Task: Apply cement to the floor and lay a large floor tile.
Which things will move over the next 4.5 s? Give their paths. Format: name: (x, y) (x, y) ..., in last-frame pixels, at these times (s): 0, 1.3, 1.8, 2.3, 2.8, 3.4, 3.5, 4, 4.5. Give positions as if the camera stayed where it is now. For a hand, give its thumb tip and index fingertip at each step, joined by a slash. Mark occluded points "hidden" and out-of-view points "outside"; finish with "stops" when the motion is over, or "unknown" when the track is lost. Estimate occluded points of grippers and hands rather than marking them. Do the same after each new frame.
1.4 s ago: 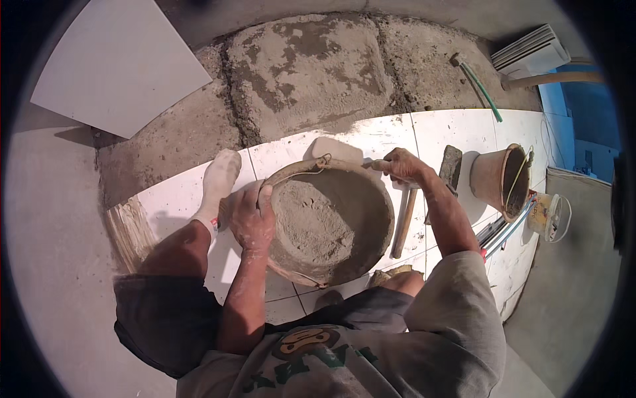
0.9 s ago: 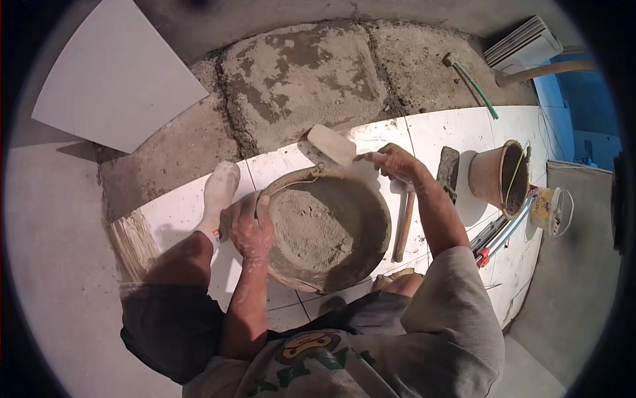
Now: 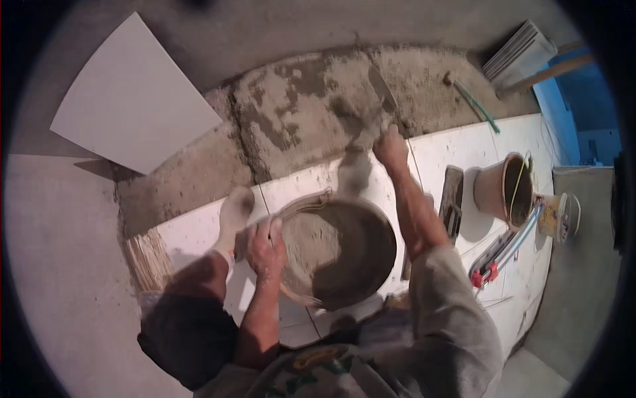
cement bucket with wire handle: (334, 251) (339, 234) (341, 230) (322, 221) (349, 262) (517, 351) (514, 351) (468, 355) (471, 354)
cement trowel with wooden handle: (384, 98) (361, 236) (343, 143) (331, 221) (372, 276) (501, 361) (498, 359) (455, 364) (456, 366)
left hand: (278, 221)/(270, 216) (291, 212)/(285, 207) (288, 208)/(280, 205) (268, 210)/(253, 202) (407, 228)/(383, 209) (399, 221)/(381, 199) (409, 229)/(392, 205) (395, 223)/(376, 205) (431, 254)/(419, 235)
right hand: (381, 136)/(388, 128) (399, 285)/(402, 282) (371, 197)/(377, 199) (368, 275)/(371, 265) (377, 303)/(365, 282) (542, 388)/(537, 385) (539, 383)/(532, 383) (491, 367)/(487, 366) (408, 378)/(410, 377)

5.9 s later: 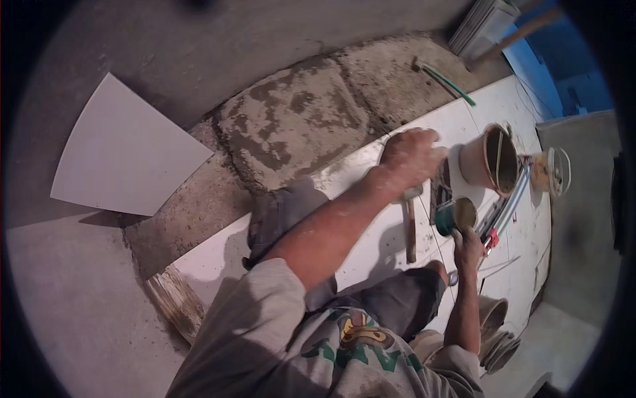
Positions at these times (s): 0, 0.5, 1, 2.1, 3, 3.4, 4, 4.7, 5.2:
small green water cup: (454, 216) (322, 130) (335, 146) hidden hidden hidden (478, 255) (437, 363) (416, 364)
left hand: (445, 157)/(435, 145) (388, 90)/(375, 92) (360, 78)/(352, 84) (352, 77)/(346, 86) (356, 79)/(348, 86) (349, 79)/(342, 88) (348, 73)/(343, 81) (403, 242)/(397, 219) (392, 267)/(385, 244)
right hand: (454, 232)/(460, 234) (327, 133)/(336, 128) (336, 143)/(341, 135) (345, 181)/(353, 166) (342, 147)/(352, 138) (344, 132)/(357, 128) (480, 261)/(483, 268) (433, 367)/(440, 364) (419, 352)/(425, 351)

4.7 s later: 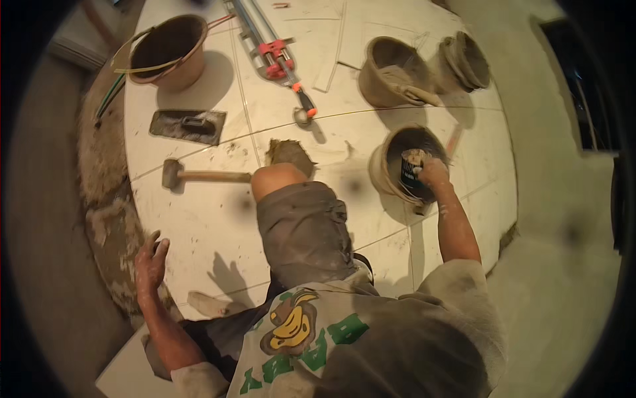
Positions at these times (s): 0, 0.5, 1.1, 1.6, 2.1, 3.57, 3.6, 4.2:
small green water cup: (413, 167) (414, 182) (443, 131) (138, 174) (116, 213) (129, 193) (127, 195) (122, 225)
left hand: (165, 240)/(156, 232) (190, 252)/(178, 244) (163, 229)/(156, 220) (105, 254)/(110, 251) (90, 277)/(93, 271) (95, 258)/(95, 253) (96, 257)/(96, 252) (95, 249)/(96, 244)
right hand: (420, 170)/(423, 159) (400, 172)/(404, 163) (444, 132)/(457, 128) (142, 177)/(145, 164) (115, 214)/(112, 206) (133, 194)/(132, 189) (132, 197)/(130, 192) (129, 228)/(129, 224)

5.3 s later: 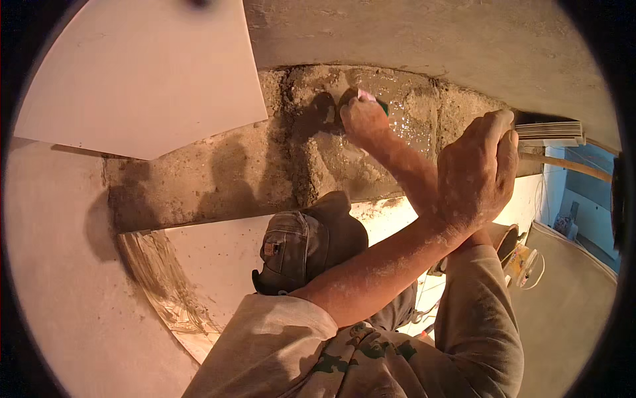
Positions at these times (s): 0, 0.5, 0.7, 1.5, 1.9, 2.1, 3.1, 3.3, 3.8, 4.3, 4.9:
small green water cup: (360, 102) (373, 158) (375, 121) (435, 299) (442, 342) (415, 391) hidden hidden hidden hidden hidden
large white floor tile: (147, 78) (147, 78) (147, 78) (147, 78) (147, 78) (147, 78) (147, 78) (147, 78) (147, 78) (149, 72) (147, 124)
left hand: (513, 141)/(506, 119) (503, 130)/(500, 118) (503, 128)/(498, 119) (491, 224)/(479, 211) (464, 267)/(462, 254) (452, 280)/(456, 252) (417, 290)/(417, 274) (421, 312)/(437, 288) (100, 202)/(106, 189) (89, 146)/(100, 138) (97, 169)/(105, 159)
right hand: (349, 122)/(353, 118) (361, 141)/(362, 135) (374, 125)/(380, 119) (434, 244)/(437, 243) (442, 348)/(441, 350) (416, 394)/(412, 396) (399, 369)/(397, 369) (431, 343)/(434, 342) (451, 176)/(476, 142) unknown

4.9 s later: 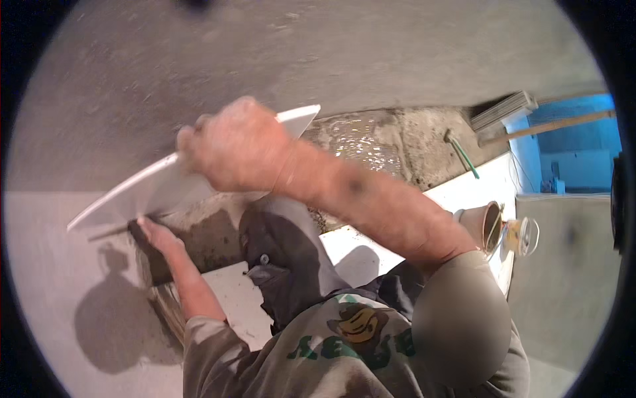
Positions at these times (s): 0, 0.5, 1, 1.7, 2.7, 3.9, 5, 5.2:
large white floor tile: (189, 177) (239, 176) (265, 150) (368, 144) (338, 156) (341, 165) (338, 167) (336, 166)
left hand: (139, 217)/(140, 212) (202, 195)/(213, 189) (213, 182)/(221, 174) (298, 151)/(290, 153) unknown
right hand: (199, 169)/(209, 141) (326, 179)/(347, 160) (404, 183)/(414, 171) (461, 150)/(449, 158) (423, 148)/(416, 151) (413, 148)/(411, 151) (404, 154)/(405, 154) (404, 153)/(405, 155)

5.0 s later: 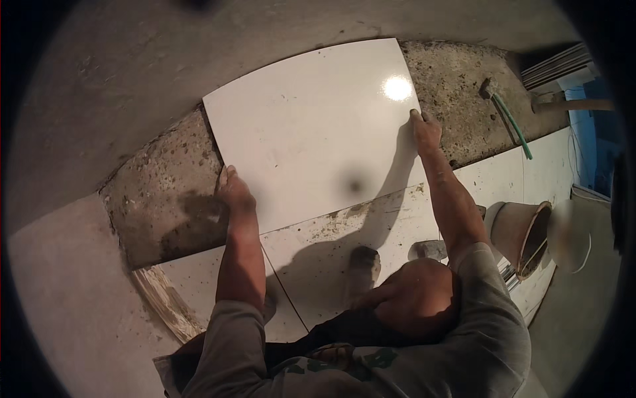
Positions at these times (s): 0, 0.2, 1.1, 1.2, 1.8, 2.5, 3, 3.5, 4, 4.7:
large white floor tile: (318, 134) (314, 133) (316, 131) (314, 128) (307, 194) (326, 214) (326, 216) (280, 145) (115, 182) (109, 145)
left hand: (230, 167)/(229, 165) (229, 168)/(229, 166) (225, 167)/(228, 164) (221, 172)/(225, 167) (198, 230)/(195, 218) (218, 225)/(223, 223) (220, 222)/(224, 222) (165, 220)/(175, 199) (151, 195)/(167, 184) (140, 190)/(147, 180)
right hand: (413, 112)/(418, 113) (413, 112)/(418, 115) (414, 113)/(416, 114) (420, 112)/(419, 114) (421, 170)/(419, 177) (427, 202)/(423, 210) (427, 202)/(425, 213) (435, 123)/(447, 107) (35, 221)/(35, 200) (41, 215)/(40, 205)

